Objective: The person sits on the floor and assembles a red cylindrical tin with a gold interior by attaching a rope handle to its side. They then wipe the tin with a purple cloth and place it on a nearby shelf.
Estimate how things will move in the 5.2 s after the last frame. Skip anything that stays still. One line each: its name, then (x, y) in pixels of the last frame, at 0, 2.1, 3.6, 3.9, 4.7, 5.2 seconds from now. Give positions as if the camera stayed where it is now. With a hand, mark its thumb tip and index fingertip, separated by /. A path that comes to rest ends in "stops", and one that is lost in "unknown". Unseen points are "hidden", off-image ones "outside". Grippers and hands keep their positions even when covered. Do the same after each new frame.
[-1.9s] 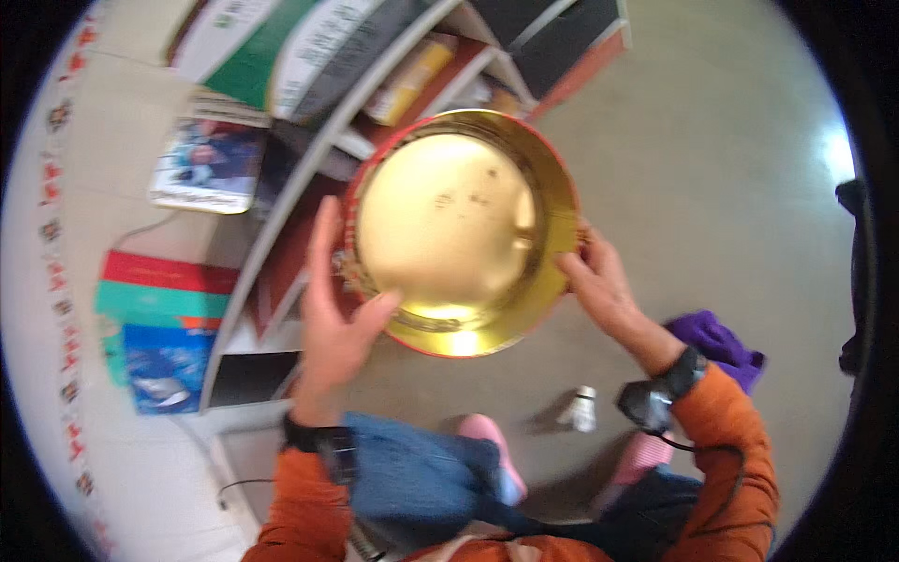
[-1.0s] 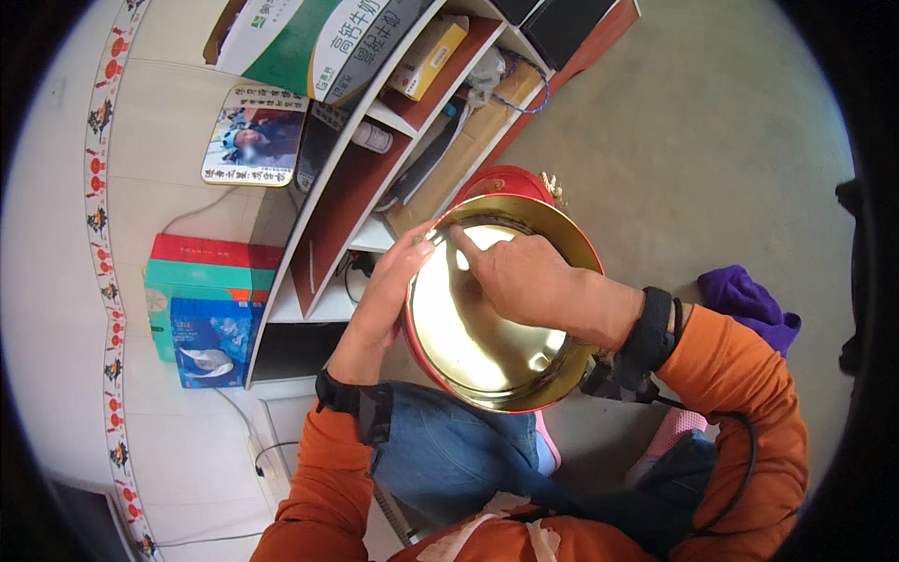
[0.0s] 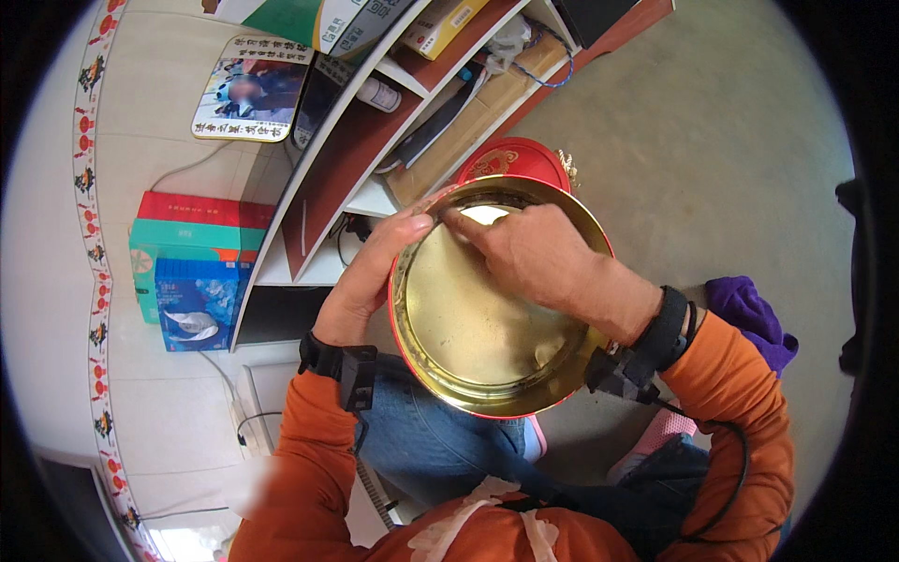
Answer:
red tin tier with stained gold interior: (500, 298) (661, 214) stops
red lidded tin tier with rope handle: (514, 163) (503, 219) (479, 249) (471, 252) (454, 246) (461, 256)
red tin tier with clean gold interior: hidden hidden (525, 261) (517, 263) (499, 265) (511, 257)
left hand: (428, 221)/(455, 197) (451, 206)/(477, 213) (500, 227)/(480, 168) (498, 229)/(488, 196) (417, 179)/(415, 197) (465, 198)/(478, 201)
right hand: (484, 249)/(460, 219) (550, 206)/(555, 189) (541, 234)/(547, 211) (534, 232)/(547, 209) (527, 231)/(534, 221) (511, 258)/(521, 223)

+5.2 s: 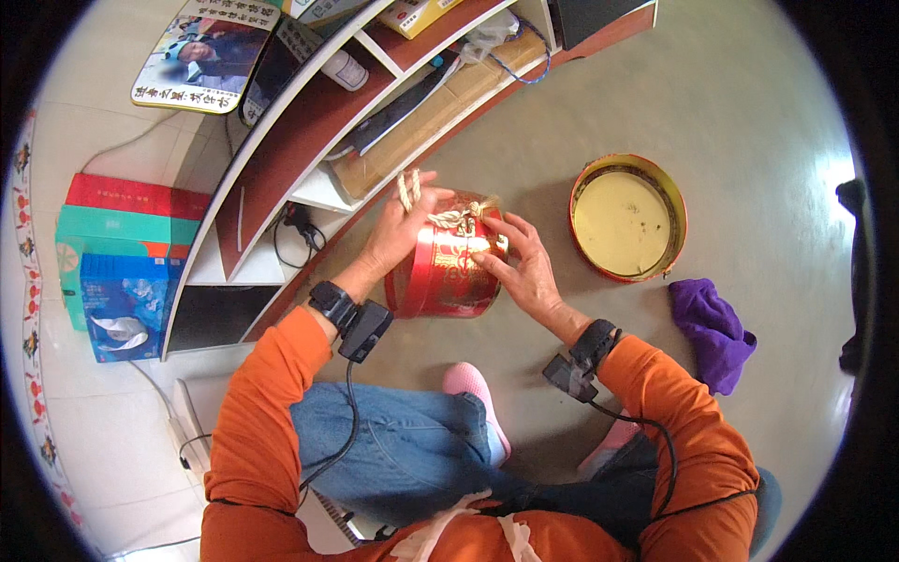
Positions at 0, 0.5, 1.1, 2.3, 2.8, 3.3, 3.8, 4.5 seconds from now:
red lidded tin tier with rope handle: (424, 254) (427, 257) (424, 267) (437, 284) (445, 258) (442, 230) hidden hidden
red tin tier with clean gold interior: (479, 257) (475, 266) (470, 273) hidden hidden (506, 269) (473, 244) (465, 241)
left hand: (434, 191)/(444, 194) (415, 176)/(438, 191) (397, 175)/(423, 208) (428, 221)/(428, 213) (394, 221)/(389, 216) (378, 216)/(376, 220) unknown
right hand: (478, 258)/(489, 220) (471, 260)/(475, 232) (453, 293)/(459, 254) (510, 266)/(504, 249) (521, 259)/(519, 249) (533, 239)/(535, 227) (532, 253)/(539, 242) (482, 235)/(498, 182)

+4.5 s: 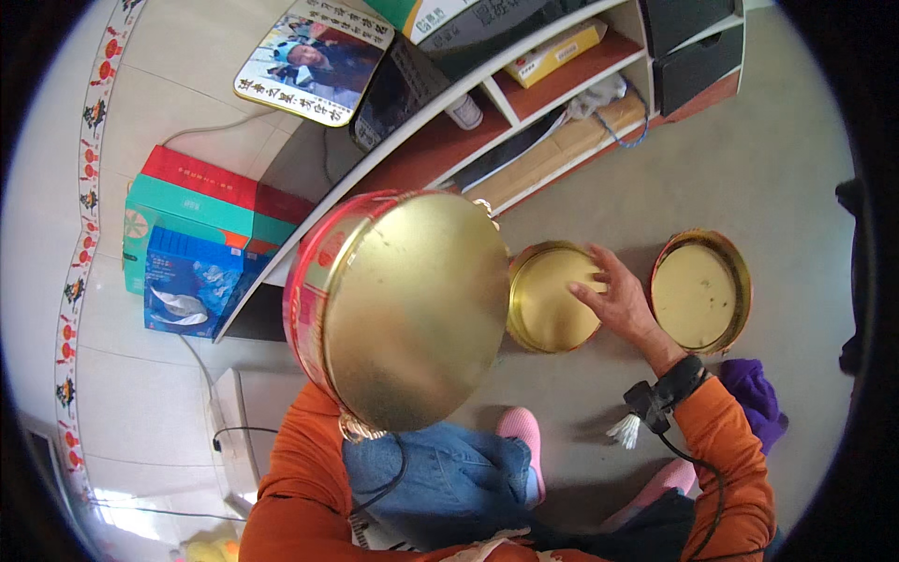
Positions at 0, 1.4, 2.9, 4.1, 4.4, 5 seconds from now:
red lidded tin tier with rope handle: hidden (500, 241) (395, 315) (392, 309) (385, 310) (378, 309)
red tin tier with clean gold interior: (553, 296) (553, 296) (574, 300) (545, 268) (553, 291) (557, 315)
right hand: (571, 294)/(590, 244) (545, 254)/(582, 176) (600, 282)/(623, 246) (641, 234)/(614, 218) (553, 358)/(538, 350) (555, 376)/(545, 356)

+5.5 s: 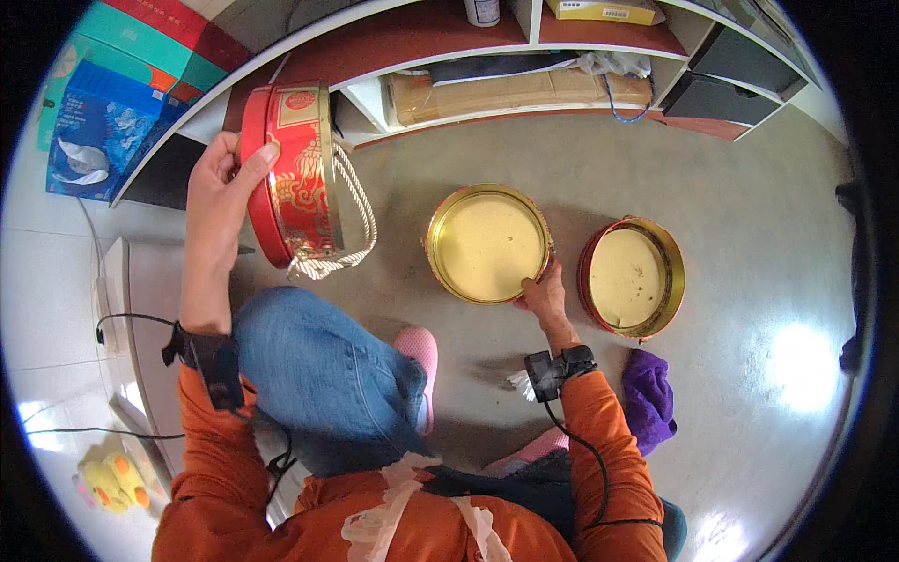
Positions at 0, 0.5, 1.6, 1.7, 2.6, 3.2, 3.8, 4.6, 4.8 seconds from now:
red lidded tin tier with rope handle: (292, 176) (362, 218) (363, 228) (363, 228) (370, 237) (367, 233) (368, 188) (472, 230) (461, 230)
red tin tier with clean gold interior: (489, 243) (536, 220) (488, 219) (485, 218) (516, 239) (459, 247) (466, 237) (497, 268) (493, 263)
left hand: (272, 146)/(263, 148) (370, 252)/(350, 239) (423, 208)/(444, 217) (421, 205)/(444, 215) (396, 296)/(388, 280) (356, 238)/(343, 230) (349, 230)/(333, 219) (470, 294)/(466, 282) (460, 294)/(457, 282)
right hand: (524, 275)/(542, 258) (555, 271)/(561, 250) (560, 238)/(567, 213) (559, 238)/(565, 212) (531, 275)/(562, 257) (481, 276)/(529, 247) (496, 269)/(523, 246) (498, 274)/(513, 253) (499, 278)/(508, 262)

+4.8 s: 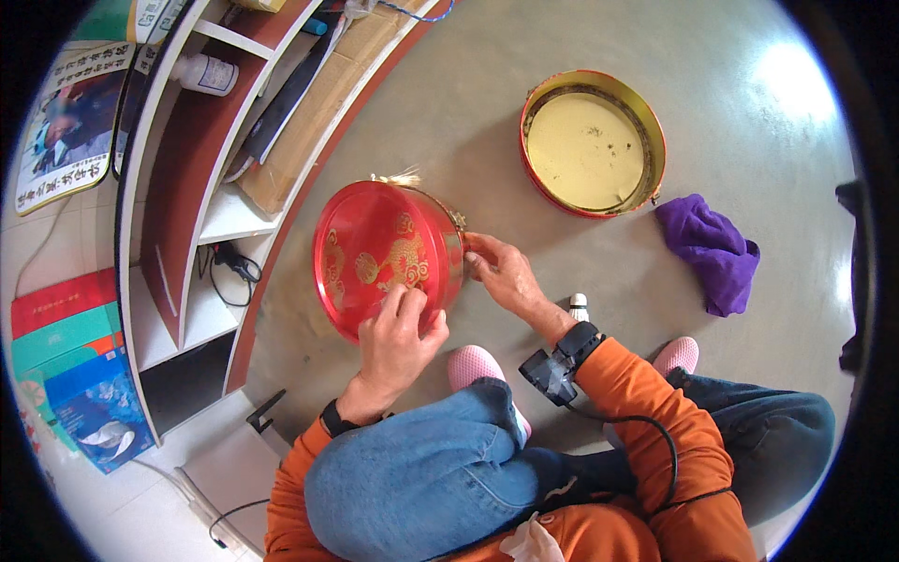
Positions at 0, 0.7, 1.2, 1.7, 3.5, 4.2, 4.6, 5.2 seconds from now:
red lidded tin tier with rope handle: (385, 260) (373, 264) (361, 256) (356, 246) (337, 271) (344, 261) (344, 256) (348, 253)
red tin tier with clean gold interior: (455, 250) (446, 231) (446, 231) (443, 232) (438, 219) stops
left hand: (437, 314)/(420, 310) (303, 263)/(305, 256) (302, 280)/(308, 266) (304, 283)/(310, 281) (295, 229)/(306, 225) (315, 299)/(343, 295) (346, 304)/(379, 310) (362, 297)/(354, 307)
right hand: (470, 259)/(468, 236) (437, 279)/(454, 246) (420, 289)/(439, 240) (448, 254)/(457, 237) (458, 326)/(442, 314) (433, 268)/(430, 253) (418, 309)/(421, 295) (428, 269)/(428, 269)

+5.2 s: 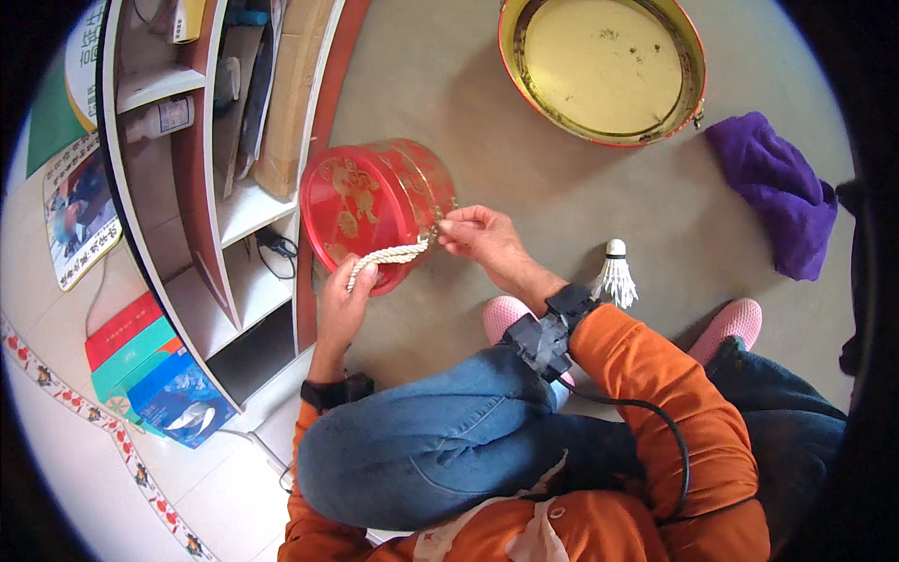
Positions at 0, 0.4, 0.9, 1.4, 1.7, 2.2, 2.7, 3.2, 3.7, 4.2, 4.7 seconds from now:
red lidded tin tier with rope handle: (361, 219) (360, 221) (358, 216) (360, 212) (361, 201) (357, 193) (356, 197) (364, 193) (361, 191) (361, 202) (361, 232)
red tin tier with clean gold interior: (427, 185) (427, 186) (426, 183) (427, 172) (427, 161) (423, 151) (422, 150) (422, 141) (421, 141) (425, 144) (426, 196)
left hand: (374, 266)/(372, 275) (372, 265)/(375, 278) (367, 259)/(373, 267) (351, 228)/(358, 218) (353, 183)/(360, 172) (346, 162)/(355, 165) (346, 174)/(346, 163) (396, 219)/(380, 159) (407, 205)/(391, 157) (415, 215)/(409, 169) (393, 199)/(390, 174)
right hand: (445, 223)/(447, 221) (435, 227)/(442, 218) (444, 220)/(446, 210) (448, 209)/(447, 197) (447, 199)/(444, 187) (436, 199)/(434, 190) (431, 205)/(430, 196) (439, 196)/(436, 188) (436, 201)/(436, 195) (432, 203)/(434, 194) (437, 237)/(438, 233)

